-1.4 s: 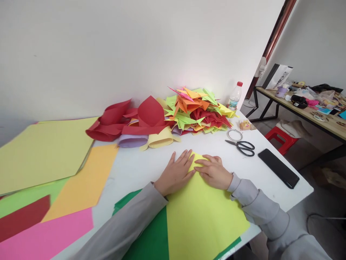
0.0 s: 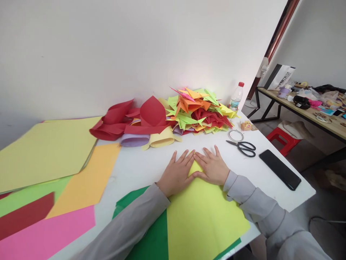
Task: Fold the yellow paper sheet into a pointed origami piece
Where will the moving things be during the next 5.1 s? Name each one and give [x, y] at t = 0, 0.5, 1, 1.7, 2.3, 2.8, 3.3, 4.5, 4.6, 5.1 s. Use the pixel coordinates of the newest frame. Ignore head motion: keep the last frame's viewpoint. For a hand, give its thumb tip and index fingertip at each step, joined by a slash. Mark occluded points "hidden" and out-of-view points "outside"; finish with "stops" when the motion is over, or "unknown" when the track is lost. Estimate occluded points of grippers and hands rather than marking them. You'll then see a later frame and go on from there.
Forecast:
bright yellow paper sheet: [203, 214] [202, 210] [203, 210] [204, 211] [200, 206] stops
left hand: [199, 172]/[198, 156] [198, 171]/[198, 156] [198, 170]/[197, 155] [199, 170]/[197, 156] [199, 170]/[199, 155] [201, 168]/[198, 156] [195, 163]/[198, 153] stops
right hand: [192, 175]/[192, 156] [207, 177]/[206, 160] [216, 172]/[217, 163] [200, 165]/[201, 158] [215, 164]/[213, 164] [203, 160]/[199, 153] [200, 160]/[195, 154] [201, 160]/[197, 150] [201, 161]/[198, 150] [204, 162]/[202, 156]

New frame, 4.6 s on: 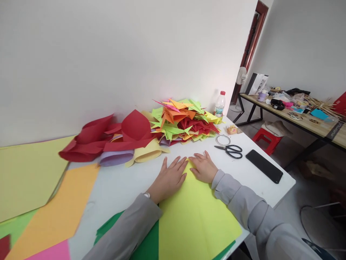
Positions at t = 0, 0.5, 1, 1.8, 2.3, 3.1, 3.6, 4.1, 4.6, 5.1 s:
bright yellow paper sheet: [195, 216] [197, 216] [196, 215] [196, 216] [197, 219] [193, 228] [195, 229] [195, 228] [198, 225] [205, 212]
left hand: [185, 173]/[190, 161] [184, 173]/[189, 162] [189, 170]/[191, 160] [184, 164]/[181, 164] [193, 164]/[185, 165] [200, 172]/[191, 181] [202, 172]/[195, 183] [201, 171]/[195, 179] [198, 173]/[188, 180] [186, 181]/[178, 187]
right hand: [191, 169]/[188, 158] [194, 170]/[192, 164] [199, 172]/[195, 166] [199, 174]/[200, 170] [195, 175]/[196, 165] [196, 170]/[198, 172] [195, 170]/[199, 172] [196, 169]/[200, 171] [197, 167]/[202, 168] [206, 155]/[211, 157]

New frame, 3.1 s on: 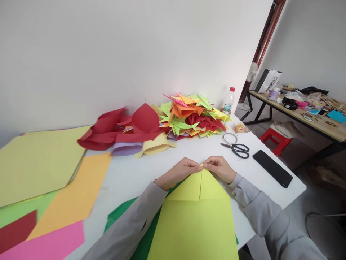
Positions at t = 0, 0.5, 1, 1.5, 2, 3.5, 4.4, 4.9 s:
bright yellow paper sheet: [196, 224] [198, 226] [199, 224] [201, 221] [208, 210] [210, 217] [210, 222] [211, 216]
left hand: [206, 169]/[196, 177] [208, 169]/[200, 180] [207, 168]/[200, 176] [203, 170]/[193, 176] [191, 176]/[183, 182] [185, 184]/[170, 194] [206, 168]/[198, 176] [189, 180]/[181, 191]
right hand: [201, 166]/[203, 168] [201, 166]/[204, 169] [201, 166]/[205, 168] [203, 163]/[207, 165] [213, 152]/[217, 155] [210, 156]/[213, 158] [203, 166]/[206, 168] [210, 154]/[214, 158]

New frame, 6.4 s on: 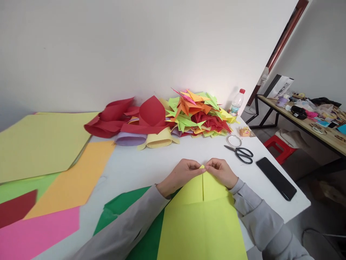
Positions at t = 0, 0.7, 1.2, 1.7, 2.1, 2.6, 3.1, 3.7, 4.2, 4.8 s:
left hand: [208, 171]/[200, 176] [204, 168]/[203, 173] [202, 167]/[202, 175] [202, 168]/[203, 174] [203, 169]/[202, 174] [205, 168]/[202, 174] [203, 168]/[201, 173] [203, 169]/[201, 174] [205, 167]/[201, 174] [200, 161]/[197, 166]

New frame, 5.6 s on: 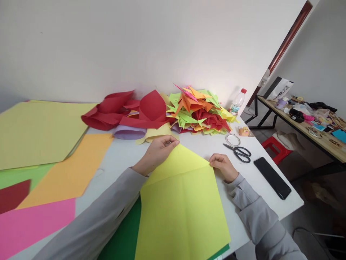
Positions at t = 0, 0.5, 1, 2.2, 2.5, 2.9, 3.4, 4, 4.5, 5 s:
bright yellow paper sheet: [180, 206] [185, 210] [194, 214] [194, 215] [191, 215] [192, 221] [195, 222] [195, 217] [196, 216] [196, 222]
left hand: [182, 142]/[177, 146] [187, 145]/[182, 150] [201, 161]/[198, 161] [198, 178]/[201, 169] [197, 180]/[200, 172] [206, 179]/[197, 181] [209, 169]/[197, 176] [191, 170]/[179, 168] [185, 161]/[180, 171] [206, 171]/[198, 178]
right hand: [210, 165]/[210, 165] [212, 160]/[213, 165] [204, 170]/[207, 170] [204, 166]/[209, 168] [205, 170]/[206, 173] [205, 163]/[207, 169] [203, 167]/[207, 170] [214, 155]/[215, 159] [218, 152]/[220, 156] [207, 159]/[208, 170]

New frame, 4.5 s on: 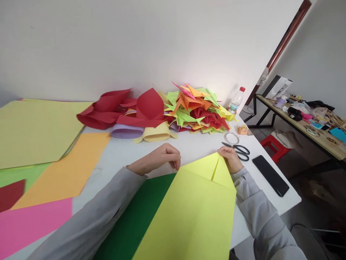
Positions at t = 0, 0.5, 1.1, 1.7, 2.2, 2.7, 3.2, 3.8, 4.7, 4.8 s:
bright yellow paper sheet: [195, 214] [194, 220] [192, 218] [198, 208] [195, 207] [194, 200] [193, 193] [189, 190] [188, 194] [188, 194]
left hand: [183, 160]/[178, 169] [204, 170]/[196, 177] [203, 166]/[190, 171] [186, 157]/[191, 150] [195, 170]/[193, 158] [190, 170]/[189, 161] [190, 171]/[192, 160] stops
right hand: [216, 151]/[218, 155] [205, 158]/[206, 168] [202, 162]/[202, 166] [207, 161]/[206, 158] [206, 163]/[205, 160] [205, 164]/[206, 162] [207, 164]/[205, 166] [204, 177]/[194, 168] [197, 182]/[192, 176] [196, 183]/[192, 176]

